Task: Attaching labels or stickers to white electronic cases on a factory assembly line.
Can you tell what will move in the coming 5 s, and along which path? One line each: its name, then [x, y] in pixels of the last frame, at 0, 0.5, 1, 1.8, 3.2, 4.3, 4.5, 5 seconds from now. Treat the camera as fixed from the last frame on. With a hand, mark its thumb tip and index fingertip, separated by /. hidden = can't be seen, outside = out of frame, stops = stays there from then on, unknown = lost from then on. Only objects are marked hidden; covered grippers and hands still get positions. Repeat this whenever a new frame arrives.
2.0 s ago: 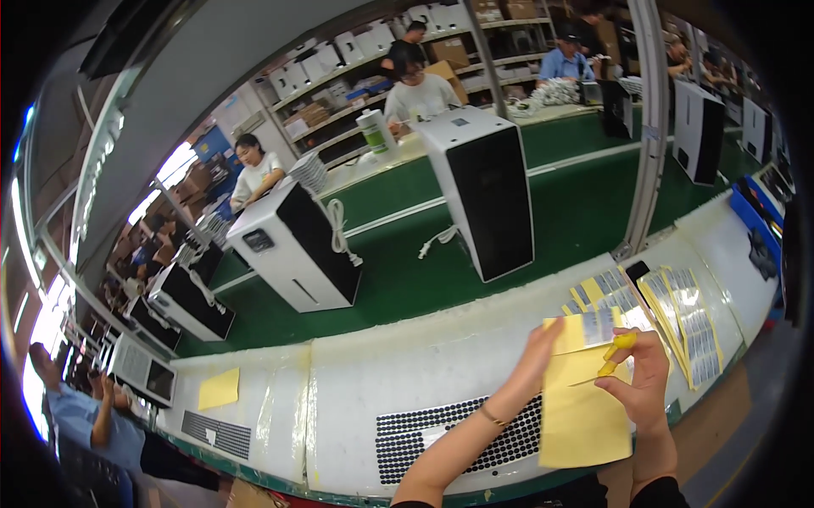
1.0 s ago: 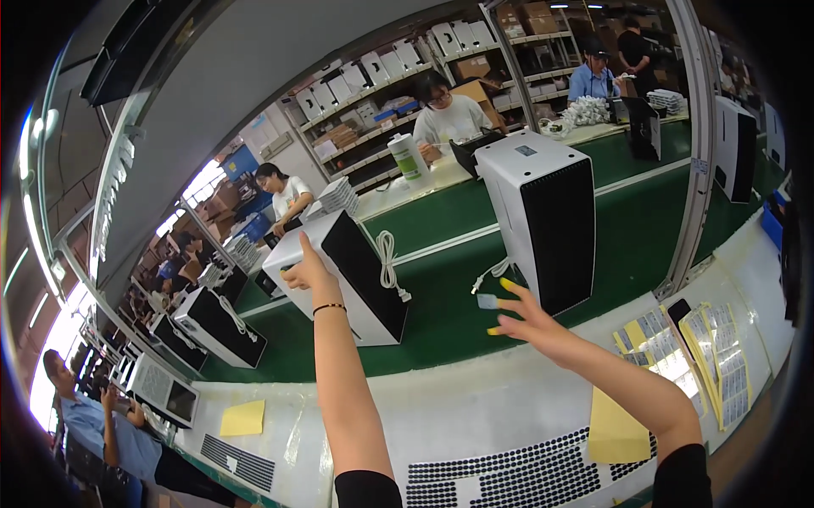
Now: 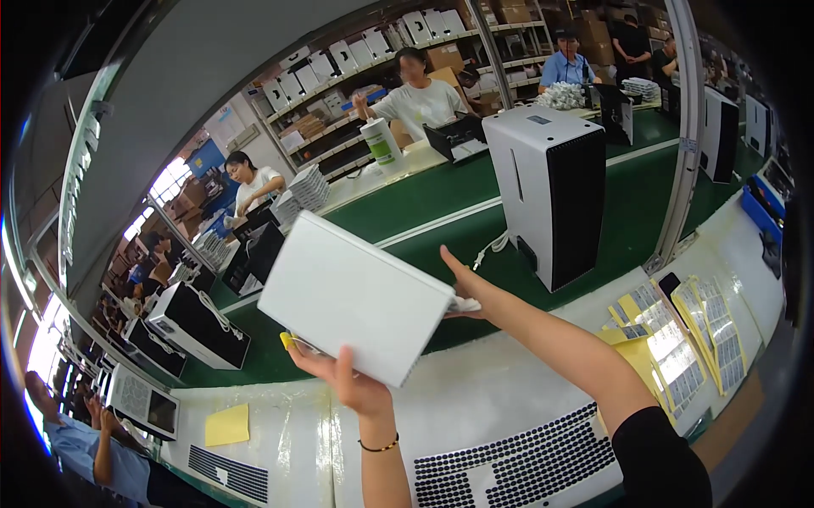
white and black electronic case: [359, 298] [427, 346] [423, 366] [378, 328] [387, 339] [382, 373] [392, 406] [431, 461]
silver product label: hidden hidden hidden hidden [511, 314] outside outside outside
left hand: [338, 350]/[292, 332] [344, 370]/[342, 343] [383, 430]/[351, 387] [380, 411]/[279, 368] [325, 404]/[237, 363] outside/[332, 458] outside/[327, 492] outside
right hand: [445, 246]/[449, 273] [464, 326]/[464, 320] [473, 326]/[478, 318] [440, 237]/[433, 214] [516, 314]/[505, 278] outside outside outside

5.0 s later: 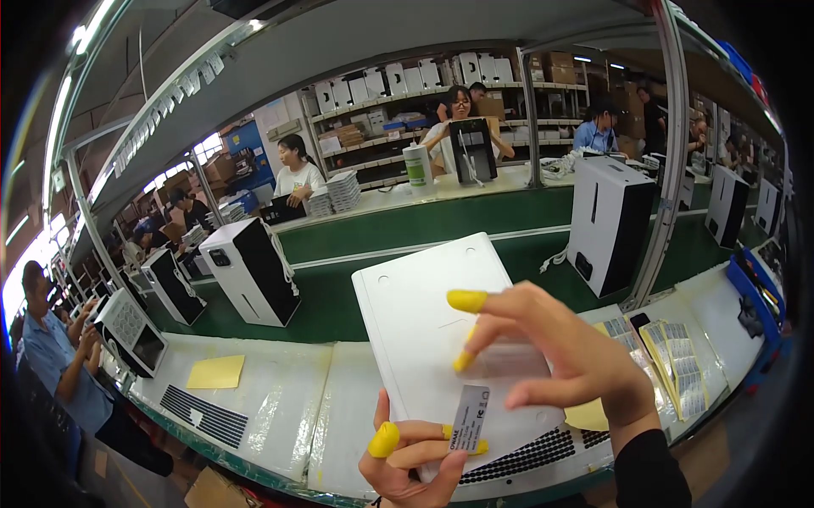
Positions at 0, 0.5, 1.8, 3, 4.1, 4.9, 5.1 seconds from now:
white and black electronic case: [448, 356] [454, 367] [449, 383] [448, 388] [497, 289] stops
silver product label: [469, 418] [510, 383] [478, 390] [466, 411] [504, 231] stops
left hand: [461, 447]/[457, 455] [478, 460]/[472, 466] [468, 480]/[462, 488] [445, 498]/[406, 467] [487, 293]/[452, 250] [460, 470]/[460, 467] [458, 471]/[459, 466]
right hand: [497, 426]/[461, 305] [504, 381]/[505, 298] [475, 386]/[433, 321] [533, 299]/[529, 253] [592, 277]/[598, 248] [576, 446]/[570, 436] [575, 446]/[568, 435]

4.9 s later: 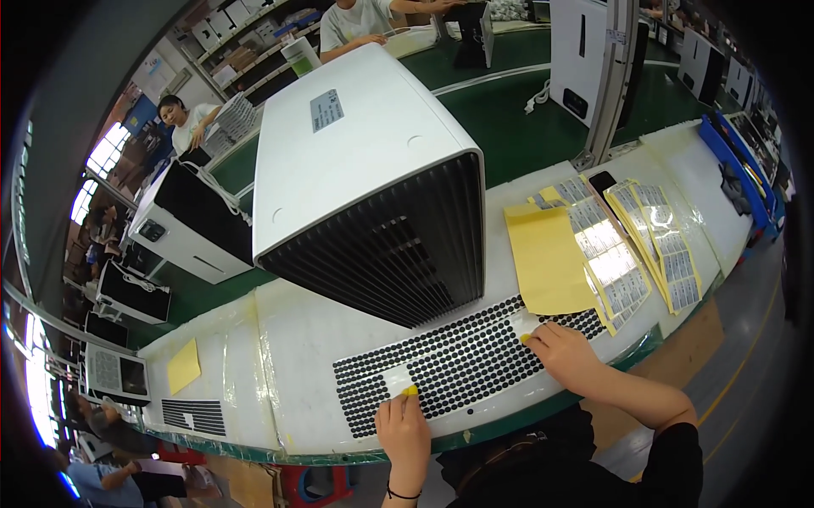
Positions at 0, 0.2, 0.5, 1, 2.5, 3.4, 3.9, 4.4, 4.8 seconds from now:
small black round foot pad: hidden hidden hidden hidden hidden [240, 103] [255, 98] [268, 103] [271, 105]
left hand: [412, 404]/[411, 400] [411, 404]/[410, 399] [408, 404]/[409, 404] [393, 394]/[392, 389] [258, 272]/[239, 270] [234, 111]/[226, 106] [249, 107]/[241, 103] [263, 107]/[253, 103] [262, 108]/[255, 101]
right hand: [542, 356]/[532, 344] [541, 356]/[528, 344] [539, 356]/[529, 346] [528, 316]/[527, 307] [427, 151]/[431, 124] [350, 56]/[356, 48] [351, 56]/[358, 52] [360, 55]/[362, 58] [347, 59]/[338, 62]

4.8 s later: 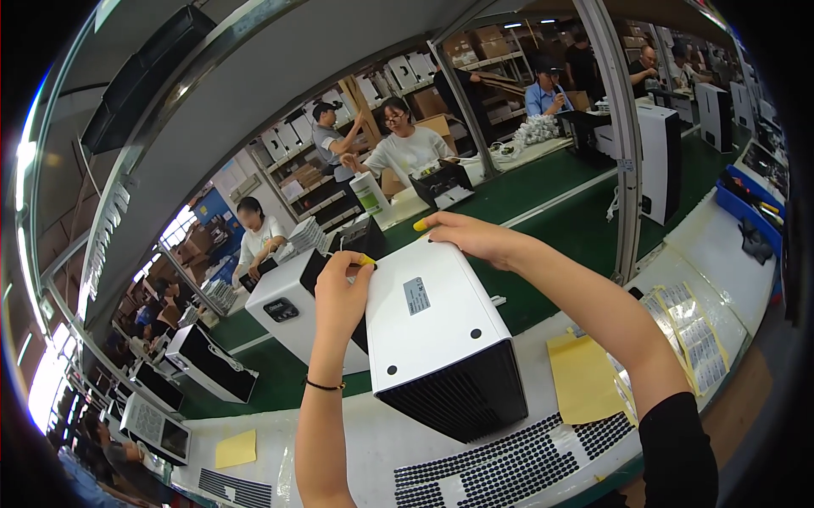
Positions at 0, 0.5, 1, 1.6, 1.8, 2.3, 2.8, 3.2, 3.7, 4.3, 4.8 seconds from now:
white and black electronic case: [444, 337] [444, 337] [446, 334] [439, 332] [435, 306] [453, 241] [462, 233] stops
white and black electronic case: [296, 311] [296, 311] [296, 311] [296, 311] [296, 311] [296, 311] [344, 294] [352, 290] [356, 314] [415, 361] [436, 371]
silver product label: [416, 296] [416, 296] [416, 294] [402, 279] [416, 246] [441, 187] [448, 182] stops
small black round foot pad: [392, 370] [392, 370] [391, 367] [370, 341] [385, 296] [414, 212] [422, 206] [422, 206] hidden hidden hidden
small black round foot pad: [476, 334] [476, 334] [473, 330] [445, 302] [451, 264] [458, 202] [461, 196] [461, 196] hidden hidden hidden
left hand: [369, 268]/[363, 261] [373, 269]/[370, 264] [372, 265]/[373, 254] [347, 279]/[346, 272] [343, 310]/[338, 309] [342, 341]/[339, 346] [291, 272]/[279, 301] [296, 280]/[285, 302] [310, 333]/[296, 315] [370, 421]/[335, 373] [465, 462]/[376, 442]
right hand: [430, 237]/[422, 233] [431, 237]/[423, 231] [446, 233]/[448, 225] [438, 340]/[467, 248] [411, 234]/[439, 191] [453, 224]/[470, 188] [483, 270]/[496, 262] [468, 306]/[470, 301] [453, 305]/[451, 332] [466, 313]/[446, 325] [468, 298]/[458, 289]

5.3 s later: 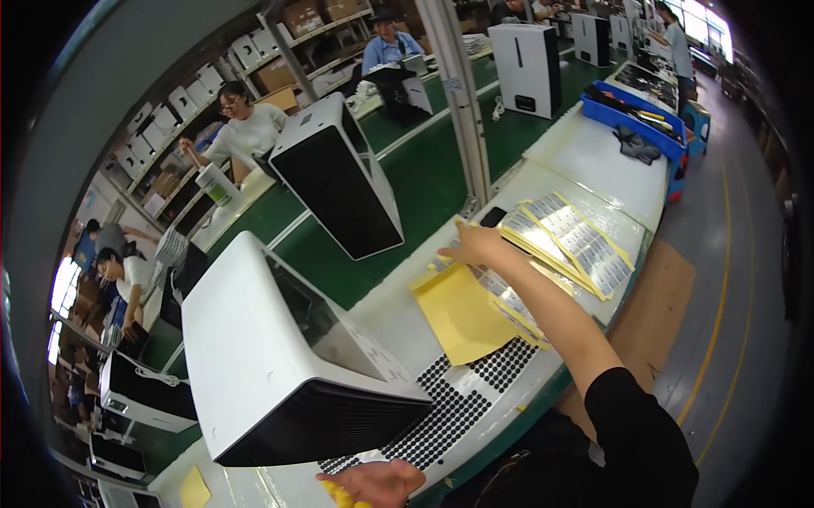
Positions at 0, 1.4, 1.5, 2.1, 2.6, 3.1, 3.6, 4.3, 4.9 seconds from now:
yellow label backing sheet: [463, 312] [498, 405] [489, 403] [468, 396] [462, 397] [470, 402] [503, 343] [443, 395] [443, 395]
silver product label: hidden [539, 354] [524, 376] [483, 369] [457, 363] [457, 363] [539, 303] [448, 304] [226, 351]
left hand: [385, 459]/[356, 472] [472, 440]/[412, 395] [476, 428]/[447, 387] [445, 389]/[439, 373] [443, 383]/[437, 368] [439, 381]/[435, 365] [468, 306]/[468, 299] [234, 472]/[187, 450] [230, 464]/[184, 402]
right hand: [442, 255]/[457, 219] [558, 355]/[583, 306] [548, 372]/[561, 334] [465, 354]/[452, 352] [463, 352]/[452, 349] [464, 352]/[464, 351] [556, 301]/[569, 291] [447, 270]/[425, 209] [199, 341]/[170, 287]

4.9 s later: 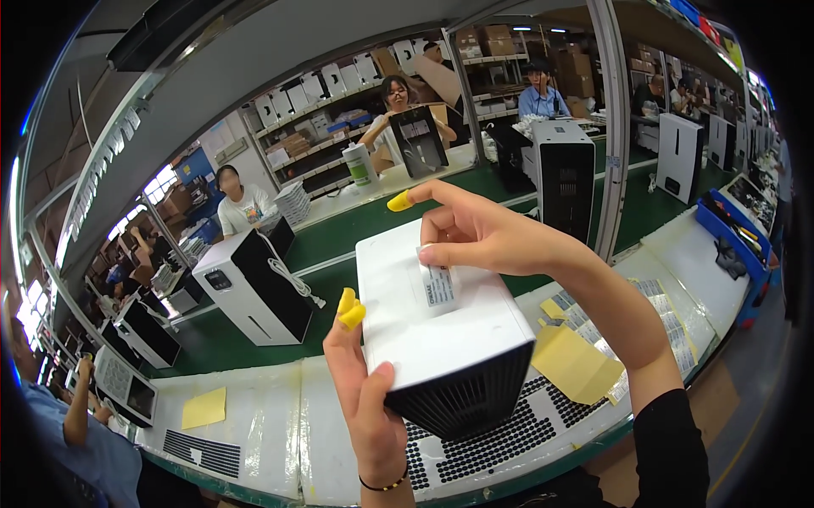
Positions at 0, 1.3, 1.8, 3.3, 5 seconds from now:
white and black electronic case: [443, 330] [453, 373] [448, 373] [440, 341] [416, 324]
silver product label: [436, 279] [474, 376] [470, 377] [423, 325] [392, 277]
left hand: [390, 372]/[352, 308] [424, 504]/[391, 439] [419, 501]/[388, 439] [375, 433]/[344, 368] [419, 473]/[423, 465]
right hand: [423, 260]/[402, 211] [444, 363]/[392, 286] [443, 361]/[387, 289] [540, 287]/[532, 266] [529, 416]/[524, 410]

